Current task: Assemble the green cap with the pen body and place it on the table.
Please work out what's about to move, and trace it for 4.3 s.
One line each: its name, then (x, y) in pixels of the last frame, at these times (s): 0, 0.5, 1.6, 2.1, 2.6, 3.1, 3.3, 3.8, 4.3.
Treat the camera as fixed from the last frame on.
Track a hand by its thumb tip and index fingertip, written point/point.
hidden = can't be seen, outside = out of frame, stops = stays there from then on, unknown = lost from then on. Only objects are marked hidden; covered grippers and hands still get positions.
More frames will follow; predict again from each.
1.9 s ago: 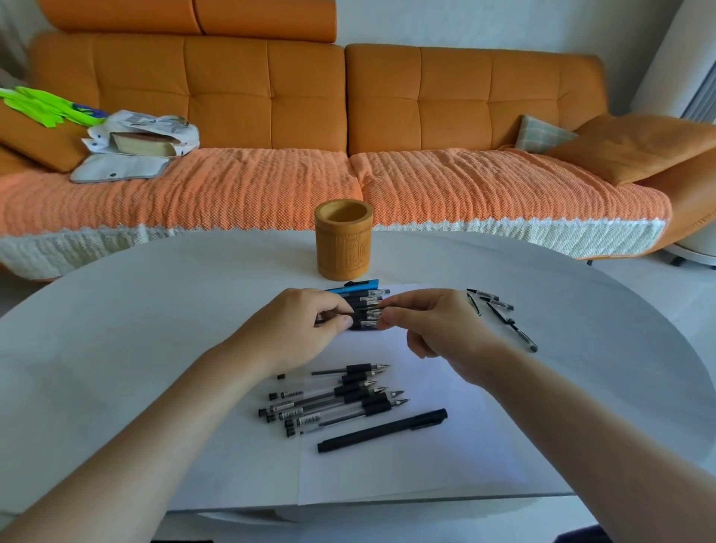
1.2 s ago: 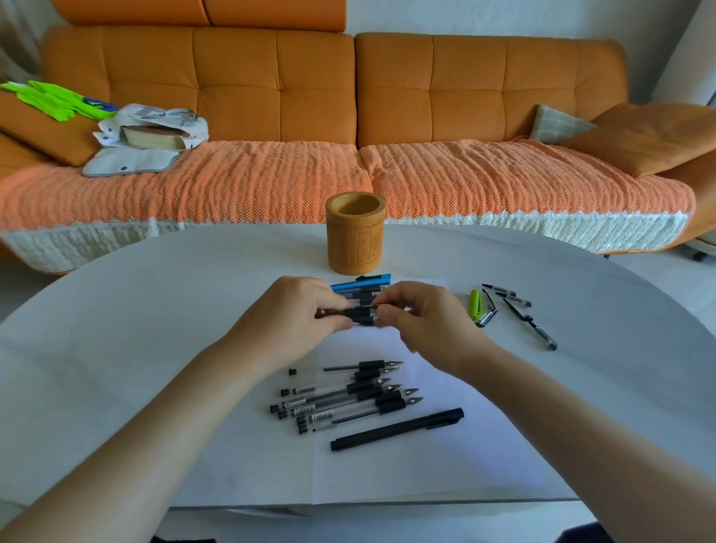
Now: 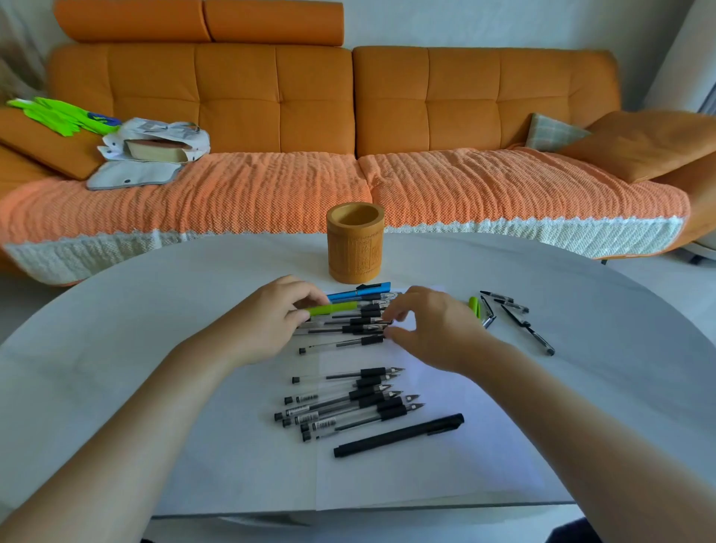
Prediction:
green pen body: (332, 308) (381, 306) (344, 301) (343, 301) (356, 322) (348, 330) (353, 333) (360, 343) (372, 348)
green pen cap: (474, 306) hidden (400, 302) (403, 301) (397, 321) (381, 330) (395, 327) (395, 341) (393, 345)
clear pen with black grip: (348, 375) (348, 375) (348, 375) (348, 375) (348, 375) (348, 375) (348, 375) (348, 375) (373, 366)
left hand: (306, 309)/(329, 303) (376, 303)/(378, 302) (340, 301)/(347, 297) (340, 300)/(345, 297) (356, 320)/(365, 317) (359, 332)/(371, 324) (356, 339)/(368, 329) (354, 356)/(356, 346) (377, 360)/(376, 350)
right hand: (388, 322)/(383, 318) (472, 305)/(470, 303) (404, 301)/(385, 290) (406, 304)/(393, 292) (383, 323)/(373, 314) (380, 327)/(370, 332) (378, 331)/(369, 323) (378, 339)/(380, 328) (388, 357)/(390, 359)

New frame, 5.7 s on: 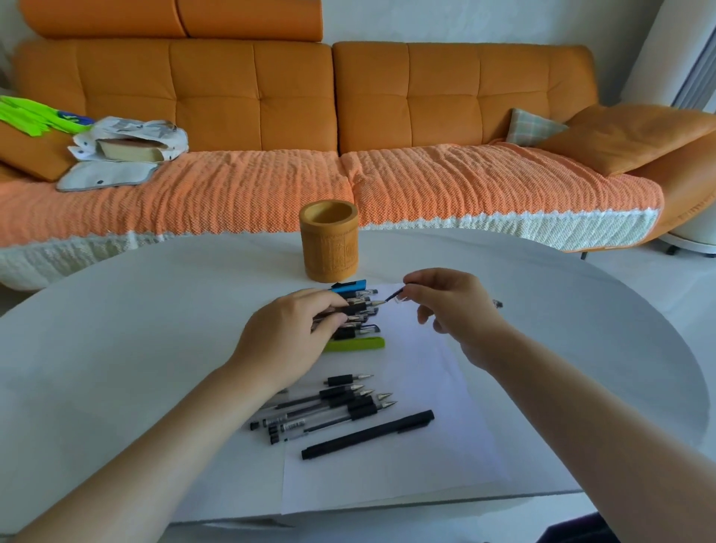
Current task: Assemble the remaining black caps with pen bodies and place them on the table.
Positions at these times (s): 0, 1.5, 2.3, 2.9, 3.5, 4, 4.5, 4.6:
green pen body: (341, 345) (341, 345) (341, 345) (321, 347) (346, 342) stops
clear pen with black grip: (336, 312) (327, 318) (335, 347) (342, 348) stops
clear pen with black grip: (317, 383) (317, 383) (317, 383) (317, 383) (353, 332) (385, 323) (359, 321) (353, 319)
clear and black pen cap: (392, 297) (356, 315) (363, 340) (371, 347) stops
clear and black pen cap: (512, 336) (512, 336) (512, 336) (512, 336) (512, 336) (509, 327) (435, 311) (420, 315)
left hand: (343, 314)/(347, 304) (316, 317)/(325, 306) (325, 355)/(338, 347) (317, 351)/(327, 344) (361, 335)/(364, 330) (398, 325)/(399, 318) (370, 324)/(374, 314) (363, 321)/(367, 312)
right hand: (408, 291)/(404, 285) (361, 312)/(351, 322) (366, 335)/(360, 335) (362, 349)/(358, 340) (388, 328)/(383, 326) (503, 328)/(504, 314) (447, 301)/(430, 303) (434, 308)/(413, 309)

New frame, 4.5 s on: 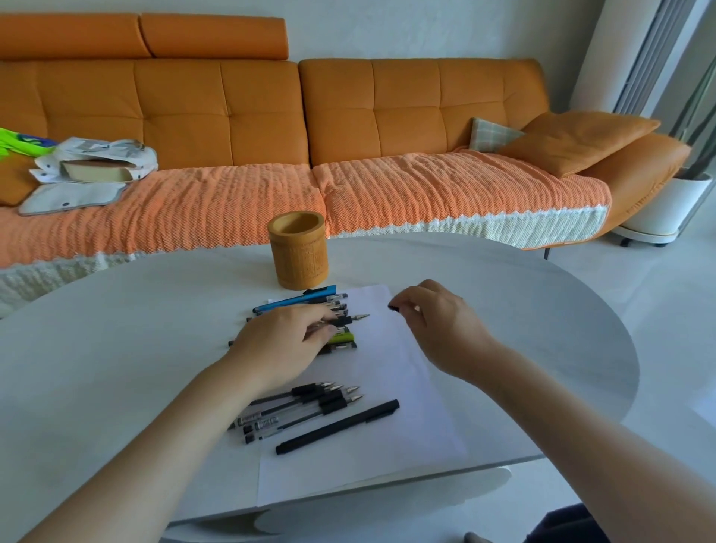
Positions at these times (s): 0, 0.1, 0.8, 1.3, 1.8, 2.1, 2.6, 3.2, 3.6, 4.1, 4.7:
clear pen with black grip: (328, 322) (322, 321) (296, 333) (301, 337) (307, 332) (313, 343) (316, 358) (321, 358) stops
clear pen with black grip: (283, 395) (283, 395) (283, 395) (283, 395) (283, 395) (283, 395) (283, 395) (305, 385) (324, 325) (349, 324) (302, 317)
clear and black pen cap: (395, 308) (381, 312) (336, 325) (337, 331) (325, 328) (330, 339) (350, 351) stops
clear and black pen cap: (426, 298) (426, 298) (426, 298) (426, 298) (426, 298) (426, 298) (426, 298) (426, 298) (423, 299) (419, 299) (356, 309)
left hand: (336, 324)/(340, 315) (329, 322)/(334, 313) (298, 332)/(304, 327) (300, 337)/(310, 337) (299, 332)/(311, 329) (297, 344)/(314, 334) (297, 370)/(294, 360) (304, 386)/(302, 377) (322, 322)/(321, 321) (353, 319)/(352, 325) (307, 318)/(312, 308)
right hand: (406, 299)/(392, 302) (395, 305)/(377, 308) (332, 330)/(325, 322) (334, 336)/(324, 323) (329, 325)/(320, 333) (330, 340)/(330, 340) (336, 351)/(334, 344) (310, 368)/(311, 368) (370, 298)/(367, 291) (423, 299)/(423, 303) (369, 304)/(351, 303)

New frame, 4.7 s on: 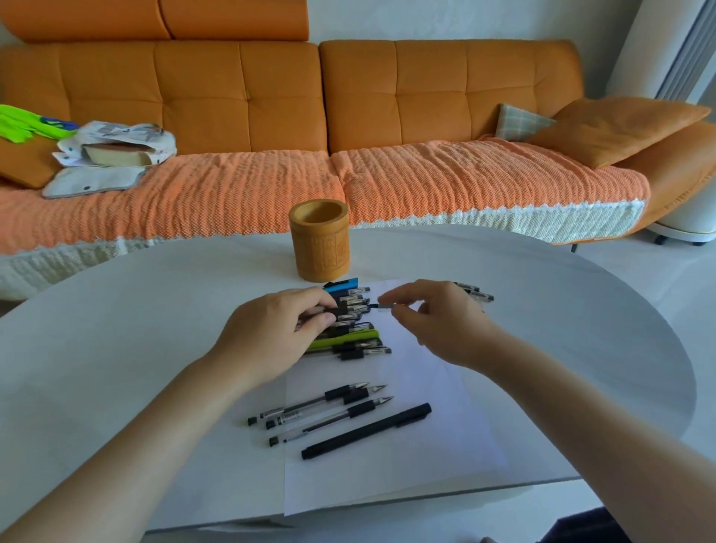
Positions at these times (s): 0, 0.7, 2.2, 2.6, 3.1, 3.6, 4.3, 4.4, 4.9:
clear pen with black grip: (324, 312) (306, 322) (327, 369) hidden hidden hidden hidden hidden hidden
clear pen with black grip: (309, 402) (309, 402) (309, 402) (318, 398) (343, 347) (379, 320) (360, 316) (354, 316) (329, 323)
clear and black pen cap: (383, 306) (349, 317) (366, 364) hidden hidden hidden hidden hidden hidden
clear and black pen cap: (474, 306) (474, 306) (474, 306) (474, 306) (474, 306) (456, 310) (431, 314) (419, 317) (386, 316)
left hand: (331, 314)/(336, 304) (312, 322)/(321, 311) (321, 367)/(330, 353) (328, 393)/(327, 382) (348, 352)/(350, 348) (391, 318)/(395, 319) (371, 316)/(376, 311) (363, 318)/(370, 311) (330, 317)/(337, 312)
right hand: (397, 301)/(378, 299) (363, 309)/(345, 312) (354, 368)/(354, 361) (344, 378)/(340, 379) (369, 340)/(365, 341) (467, 312)/(460, 299) (444, 313)/(427, 299) (429, 313)/(411, 304) (386, 316)/(374, 310)

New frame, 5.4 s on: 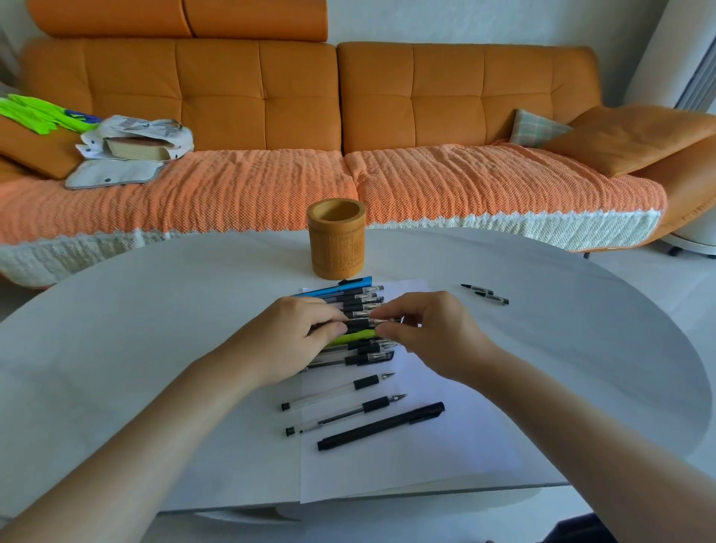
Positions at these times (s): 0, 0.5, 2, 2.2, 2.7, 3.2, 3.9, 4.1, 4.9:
clear pen with black grip: (343, 325) (344, 340) (339, 367) (339, 367) (339, 367) (339, 367) (339, 367) (339, 367) hidden
clear pen with black grip: (338, 390) (338, 390) (369, 327) (381, 316) (407, 318) (368, 316) (349, 322) (341, 325) (339, 364)
clear and black pen cap: (386, 321) (368, 337) (380, 368) (380, 368) (380, 368) (380, 368) (380, 368) (380, 368) hidden
clear and black pen cap: (496, 298) (496, 298) (496, 298) (490, 300) (478, 305) (439, 305) (391, 319) (387, 322) (387, 350)
left hand: (345, 324)/(354, 324) (342, 344)/(354, 333) (371, 324)/(371, 325) (381, 312)/(393, 311) (417, 316)/(423, 315) (386, 315)/(390, 307) (359, 322)/(366, 317) (347, 327)/(353, 328) (335, 377)/(346, 356)
right hand: (379, 323)/(371, 315) (370, 336)/(363, 337) (407, 315)/(404, 319) (462, 297)/(450, 291) (498, 307)/(482, 292) (434, 306)/(424, 301) (380, 321)/(369, 312) (377, 327)/(365, 313) (359, 363)/(360, 360)

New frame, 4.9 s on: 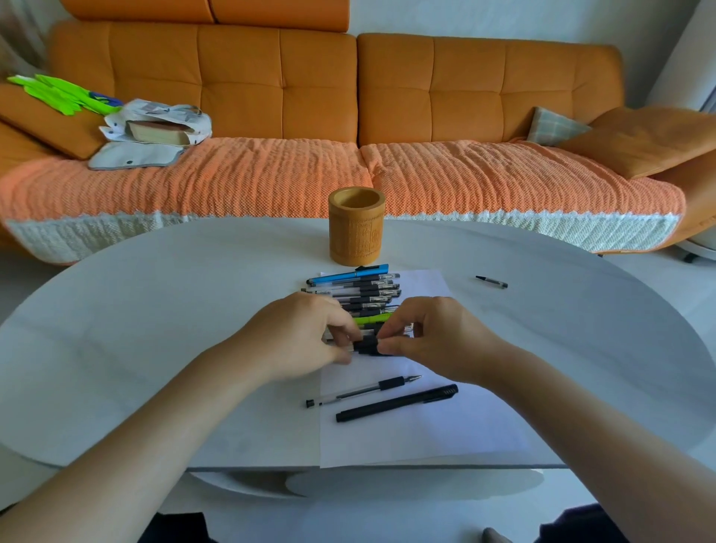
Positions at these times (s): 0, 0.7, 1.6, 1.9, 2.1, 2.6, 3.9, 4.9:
clear pen with black grip: (364, 390) (364, 390) (406, 298) (410, 295) (407, 298) (360, 293) (349, 312) (373, 365)
clear and black pen cap: (404, 334) (402, 357) (402, 357) (402, 357) (402, 357) (402, 357) (402, 357) hidden
clear and black pen cap: (492, 281) (492, 281) (484, 288) (482, 290) (471, 294) hidden (389, 312) (406, 364)
left hand: (354, 354)/(365, 335) (348, 353)/(361, 338) (415, 295)/(419, 302) (419, 292)/(423, 296) (415, 295)/(419, 295) (369, 291)/(376, 285) (349, 311)/(357, 308) (371, 370)/(375, 357)
right hand: (378, 342)/(378, 340) (392, 375)/(394, 368) (469, 287)/(465, 273) (494, 289)/(487, 296) (482, 291)/(469, 297) (437, 280)/(423, 291) (386, 316)/(376, 303) (403, 365)/(404, 359)

